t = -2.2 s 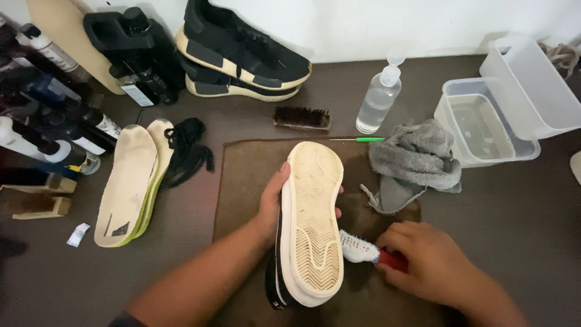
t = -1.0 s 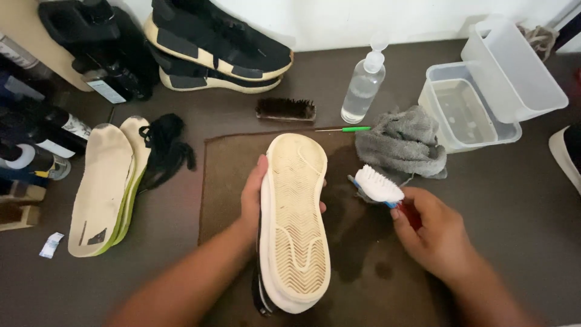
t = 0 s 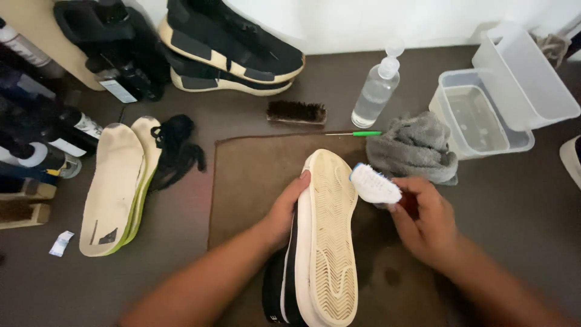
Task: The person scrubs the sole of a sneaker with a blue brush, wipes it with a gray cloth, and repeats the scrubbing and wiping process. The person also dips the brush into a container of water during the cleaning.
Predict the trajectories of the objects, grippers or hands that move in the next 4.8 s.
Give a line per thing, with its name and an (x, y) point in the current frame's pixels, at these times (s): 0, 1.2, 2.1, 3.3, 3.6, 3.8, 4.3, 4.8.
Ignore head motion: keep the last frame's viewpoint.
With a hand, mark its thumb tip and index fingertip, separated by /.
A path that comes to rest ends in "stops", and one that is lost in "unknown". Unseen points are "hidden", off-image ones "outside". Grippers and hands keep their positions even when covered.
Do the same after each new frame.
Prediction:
black sneaker with cream sole: (320, 240) (326, 232) (326, 233) (315, 249) (319, 251) (320, 249) (324, 253) (315, 253)
blue scrub brush with red handle: (385, 190) (345, 183) (349, 200) (340, 238) (342, 189) (346, 206) (351, 176) (344, 247)
left hand: (308, 173)/(339, 192) (324, 193)/(341, 188) (327, 202)/(344, 198) (325, 175)/(334, 191) (334, 176)/(346, 193) (333, 174)/(347, 196) (334, 172)/(348, 191) (332, 176)/(346, 197)
right hand: (393, 204)/(397, 183) (337, 164)/(344, 169) (346, 172)/(347, 179) (327, 198)/(333, 199) (340, 164)/(345, 168) (339, 182)/(343, 184) (348, 154)/(351, 161) (335, 202)/(339, 204)

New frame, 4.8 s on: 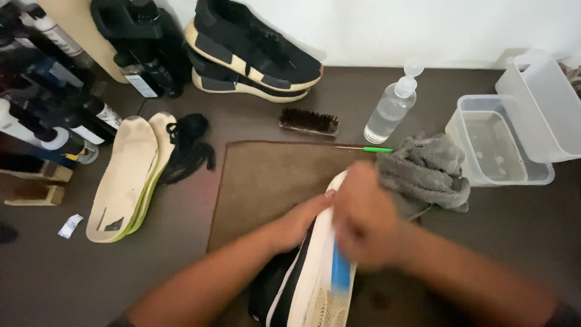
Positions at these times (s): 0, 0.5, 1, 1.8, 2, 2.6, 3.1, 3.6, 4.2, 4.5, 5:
blue scrub brush with red handle: (341, 263) (340, 285) (350, 202) (351, 212) (334, 312) (348, 230) (333, 294) (344, 256) (344, 268) (364, 213) (340, 278)
left hand: (338, 190)/(351, 212) (333, 192)/(343, 214) (332, 199)/(352, 215) (338, 199)/(351, 217) (338, 202)/(351, 218) (333, 212)/(347, 211) (330, 198)/(339, 219) (332, 196)/(346, 212) (325, 191)/(331, 209) (334, 190)/(345, 208) (323, 191)/(337, 207)
right hand: (337, 217)/(341, 219) (330, 249)/(337, 243) (355, 171)/(354, 189) (345, 188)/(355, 198) (318, 270)/(331, 267) (348, 193)/(354, 201) (331, 242)/(337, 240) (340, 218)/(351, 225) (342, 214)/(353, 222) (357, 187)/(369, 195) (337, 227)/(354, 232)

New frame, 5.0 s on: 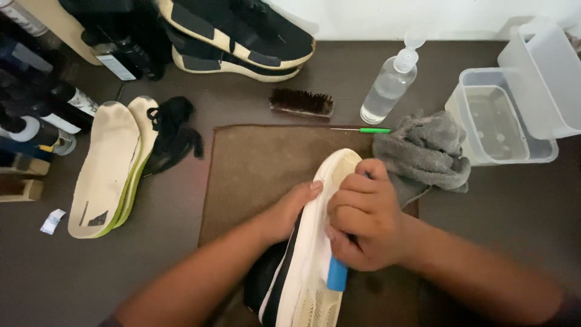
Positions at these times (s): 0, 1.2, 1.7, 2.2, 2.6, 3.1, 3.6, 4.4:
blue scrub brush with red handle: (337, 269) (346, 252) (362, 195) (345, 243) (342, 244) (350, 230) (363, 186) (355, 211)
left hand: (318, 176)/(332, 191) (321, 185)/(333, 200) (324, 182)/(344, 199) (319, 180)/(335, 195) (314, 182)/(328, 196) (324, 181)/(336, 196) (327, 184)/(346, 192) (326, 185)/(340, 197)
right hand: (333, 216)/(351, 220) (337, 214)/(354, 219) (356, 168)/(373, 177) (344, 190)/(365, 200) (344, 187)/(362, 198) (343, 193)/(360, 198) (361, 154)/(378, 170) (354, 179)/(370, 186)

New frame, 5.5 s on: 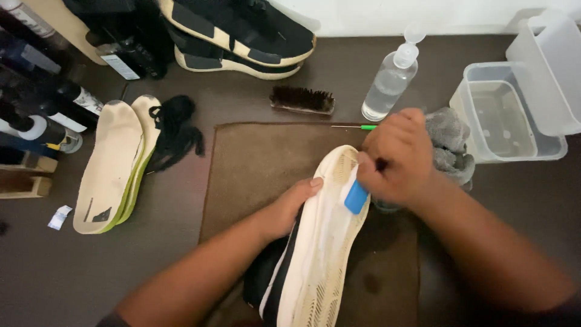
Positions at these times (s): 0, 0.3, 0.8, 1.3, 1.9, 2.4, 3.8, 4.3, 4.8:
black sneaker with cream sole: (314, 242) (313, 243) (313, 241) (306, 245) (311, 238) (301, 244) (310, 236) (306, 238) (309, 218)
blue scrub brush with red handle: (359, 193) (352, 208) (350, 214) (333, 266) (350, 212) (332, 283) (357, 196) (359, 183) (368, 126)
left hand: (320, 177)/(338, 189) (316, 178)/(329, 190) (319, 178)/(333, 189) (312, 177)/(327, 188) (303, 173)/(316, 175) (303, 166)/(323, 177) (299, 168)/(323, 171) (297, 165)/(324, 164) (278, 147)/(303, 143)
right hand: (352, 165)/(367, 173) (348, 176)/(367, 184) (347, 178)/(362, 187) (325, 219)/(344, 224) (343, 184)/(360, 191) (325, 229)/(341, 234) (353, 168)/(360, 173) (367, 142)/(370, 155) (372, 141)/(371, 119)

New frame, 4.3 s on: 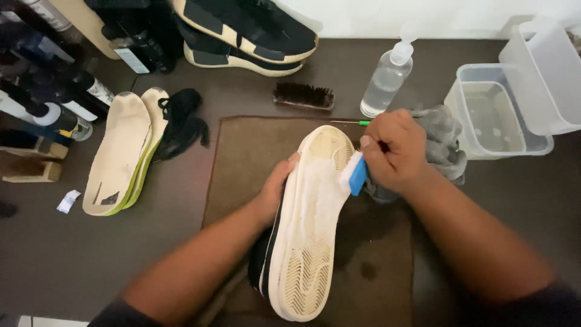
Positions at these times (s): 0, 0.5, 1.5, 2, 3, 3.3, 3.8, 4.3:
black sneaker with cream sole: (306, 223) (310, 202) (312, 191) (309, 207) (318, 201) stops
blue scrub brush with red handle: (358, 171) (367, 116) (342, 193) (341, 191) (356, 174) (358, 169) (351, 221) (353, 234)
left hand: (300, 153)/(326, 156) (284, 132)/(306, 133) (295, 146)/(328, 160) (317, 146)/(338, 161) (319, 144)/(336, 157) (319, 144)/(334, 157) (319, 143)/(334, 154) (313, 149)/(325, 158)
right hand: (367, 133)/(369, 145) (370, 130)/(371, 110) (353, 192)/(340, 168) (333, 157)/(349, 158) (352, 146)/(355, 152) (353, 152)/(356, 156) (344, 176)/(349, 178) (341, 193)/(344, 196)

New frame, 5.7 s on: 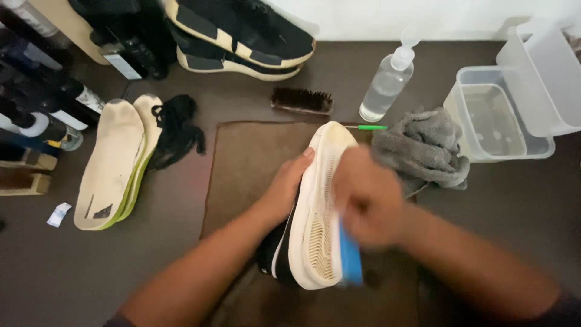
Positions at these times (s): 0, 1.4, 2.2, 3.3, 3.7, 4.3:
blue scrub brush with red handle: (350, 250) (353, 186) (352, 176) (350, 245) (353, 250) (356, 222)
left hand: (312, 152)/(327, 165) (311, 152)/(324, 161) (314, 145)/(327, 156) (311, 153)/(322, 161) (314, 151)/(326, 153) (311, 153)/(324, 160)
right hand: (338, 199)/(339, 202) (354, 165)/(354, 169) (351, 154)/(350, 159) (341, 205)/(338, 207) (340, 207)/(342, 212) (352, 181)/(352, 184)

